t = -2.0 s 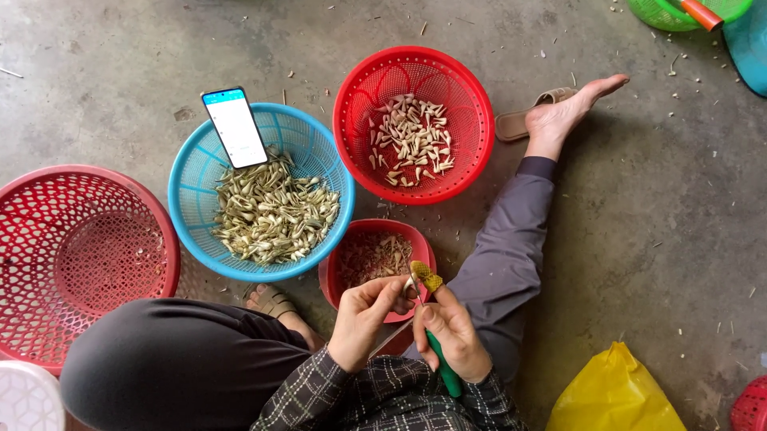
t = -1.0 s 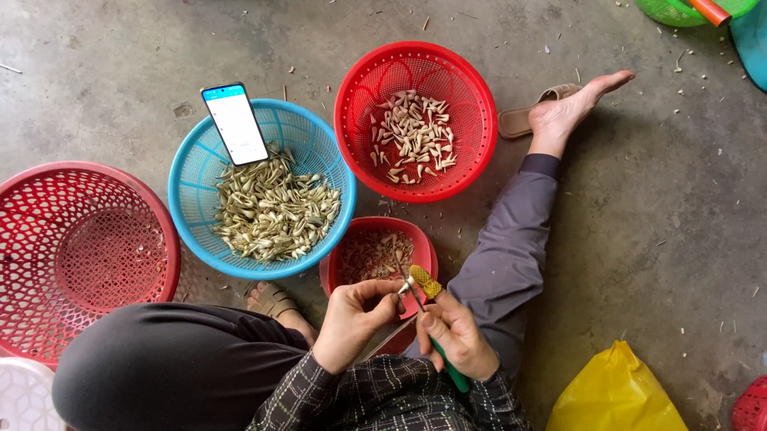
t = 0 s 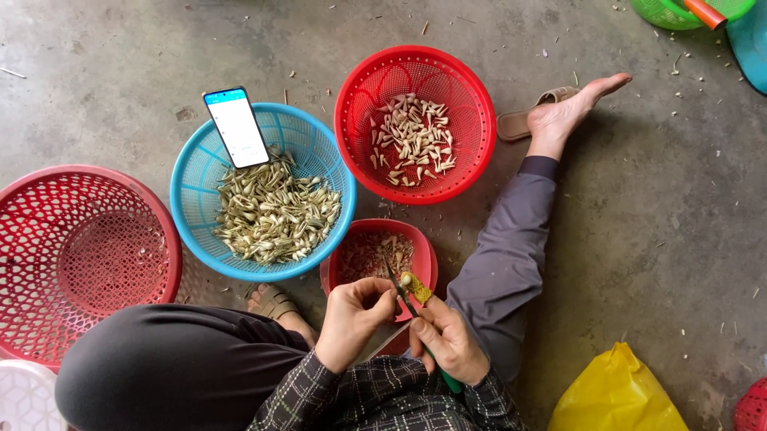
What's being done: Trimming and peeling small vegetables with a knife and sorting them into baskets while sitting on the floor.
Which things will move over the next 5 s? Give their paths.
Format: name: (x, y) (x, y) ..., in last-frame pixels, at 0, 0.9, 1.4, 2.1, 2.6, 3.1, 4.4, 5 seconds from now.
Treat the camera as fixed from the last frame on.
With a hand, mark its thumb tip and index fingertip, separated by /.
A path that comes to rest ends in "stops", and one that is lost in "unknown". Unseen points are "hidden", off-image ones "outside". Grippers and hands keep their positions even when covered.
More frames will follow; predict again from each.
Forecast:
green-handled knife: (424, 333) (421, 330) (421, 333) (427, 335) (432, 329) (431, 306) (434, 346) (430, 344)
left hand: (390, 296)/(398, 295) (389, 295)/(390, 287) (391, 297)/(391, 284) (392, 286)/(390, 276) (407, 287)/(404, 277) (319, 183)/(319, 181) (397, 301)/(394, 293) (399, 301)/(395, 293)
right hand: (414, 323)/(404, 288) (411, 320)/(412, 275) (413, 319)/(409, 277) (424, 313)/(403, 291) (423, 305)/(414, 276) (427, 285)/(421, 260) (436, 327)/(406, 294) (427, 324)/(407, 287)

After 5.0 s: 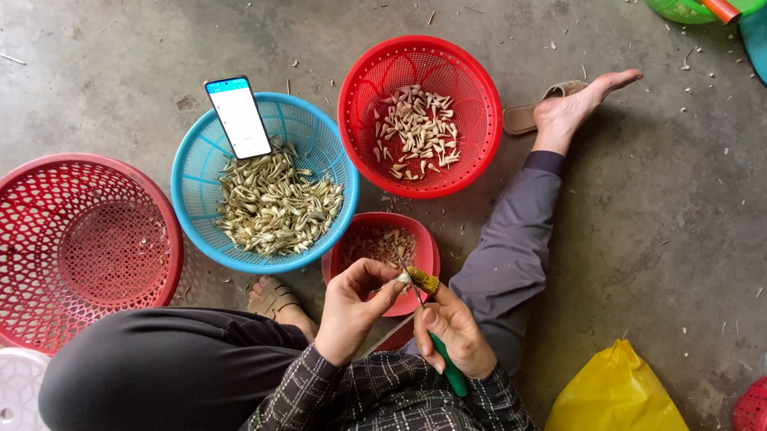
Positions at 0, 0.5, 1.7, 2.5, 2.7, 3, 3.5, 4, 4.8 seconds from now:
left hand: (400, 289)/(396, 281) (399, 287)/(401, 271) (395, 284)/(396, 273) (395, 283)/(394, 272) (396, 281)/(395, 269) (402, 287)/(397, 264) (399, 287)/(400, 268) (405, 291)/(402, 274) (394, 280)/(396, 270)
right hand: (428, 312)/(408, 276) (426, 313)/(415, 269) (436, 301)/(426, 263) (436, 305)/(420, 270) (419, 313)/(414, 270) (427, 309)/(410, 277) (427, 313)/(409, 281) (427, 312)/(412, 278) (427, 309)/(420, 265)

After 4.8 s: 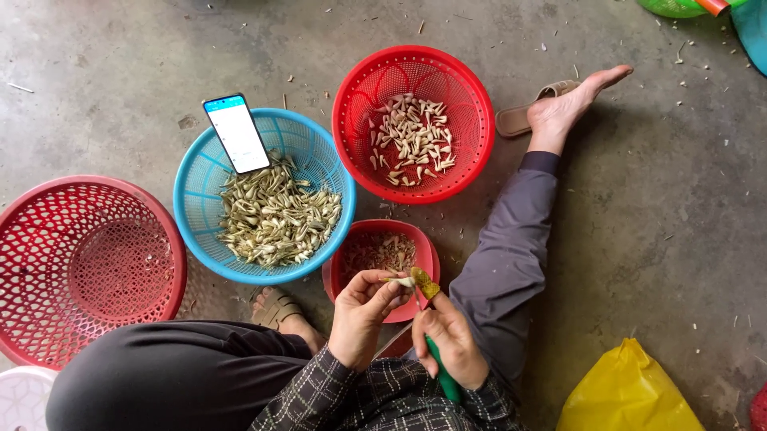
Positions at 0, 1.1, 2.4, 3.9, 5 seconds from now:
green-handled knife: (429, 339) (429, 337) (426, 337) (440, 296) (433, 303)
left hand: (390, 288)/(392, 277) (392, 290)/(394, 278) (398, 293)/(399, 281) (390, 261)/(391, 258) (300, 187)/(300, 186)
right hand: (423, 315)/(416, 271) (424, 318)/(418, 272) (428, 315)/(417, 273) (440, 275)/(432, 266) (429, 282)/(421, 262)

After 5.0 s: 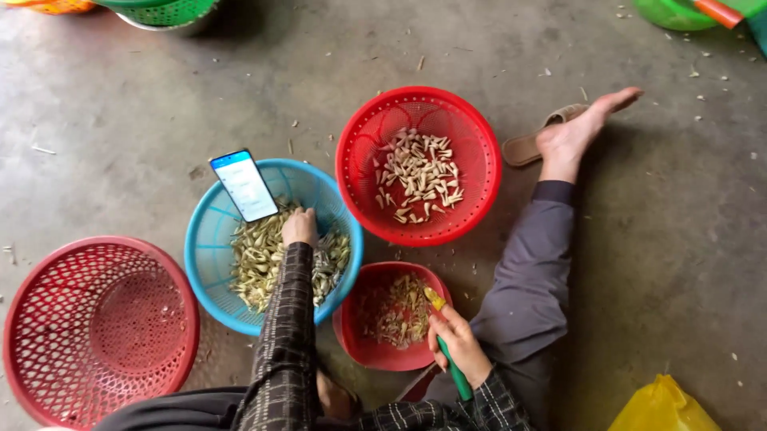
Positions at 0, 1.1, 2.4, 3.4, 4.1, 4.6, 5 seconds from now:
green-handled knife: (440, 341) (423, 396) (416, 385) (416, 387) (421, 390) (418, 379) (431, 362)
left hand: (310, 218)/(311, 216) (393, 340)/(387, 333) (390, 341)/(393, 321) (389, 337)/(391, 325) (389, 334)/(391, 315) (393, 336)/(392, 323) (402, 316)/(401, 315)
right hand: (435, 319)/(427, 297) (419, 372)/(403, 327) (408, 367)/(409, 321) (413, 369)/(409, 320) (414, 367)/(406, 323) (411, 365)/(405, 324) (422, 331)/(411, 311)

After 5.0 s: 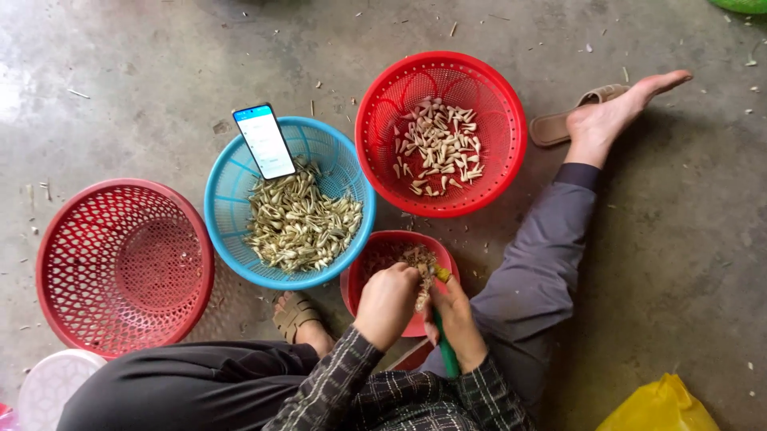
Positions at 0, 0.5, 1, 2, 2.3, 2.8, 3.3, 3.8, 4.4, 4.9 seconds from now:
green-handled knife: (439, 326) (435, 303) (437, 320) (418, 356) (420, 353) (419, 355) (428, 342) (419, 354) (420, 353) (421, 345)
left hand: (412, 279)/(411, 278) (331, 195)/(330, 198) (334, 191)/(331, 191) (392, 304)/(395, 295) (394, 307)/(399, 297) (391, 298)/(400, 288) (392, 298)/(400, 286) (389, 297)/(394, 284) (394, 297)/(397, 293) (400, 304)/(399, 274)
right hand: (431, 295)/(422, 276) (446, 288)/(426, 297) (430, 308)/(425, 286) (419, 340)/(404, 298) (417, 334)/(407, 294) (422, 328)/(416, 290) (426, 323)/(416, 285) (419, 331)/(414, 292) (418, 332)/(403, 305) (419, 328)/(407, 300)

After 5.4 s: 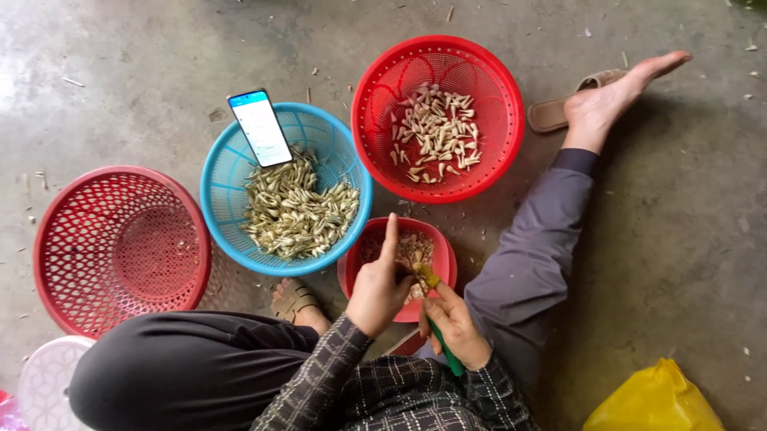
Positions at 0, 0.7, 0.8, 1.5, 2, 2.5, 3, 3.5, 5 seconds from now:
green-handled knife: (433, 321) (432, 296) (430, 297) (438, 307) (434, 314) (422, 349) stops
small pale scallion bulb: hidden hidden hidden hidden (376, 216) (398, 291) (397, 293) (400, 291) (404, 292)
left hand: (405, 282)/(390, 217) (337, 177)/(338, 176) (337, 191)/(337, 191) (341, 193)/(342, 186) (366, 221)/(366, 212) (388, 303)/(389, 294) (388, 305)/(389, 296) (393, 304)/(396, 288) (388, 300)/(389, 292)
right hand: (424, 304)/(414, 276) (432, 279)/(424, 260) (429, 279)/(418, 269) (436, 292)/(429, 274) (433, 292)/(420, 267) (422, 333)/(403, 295) (415, 334)/(407, 289) (423, 322)/(429, 274) (421, 324)/(416, 283)

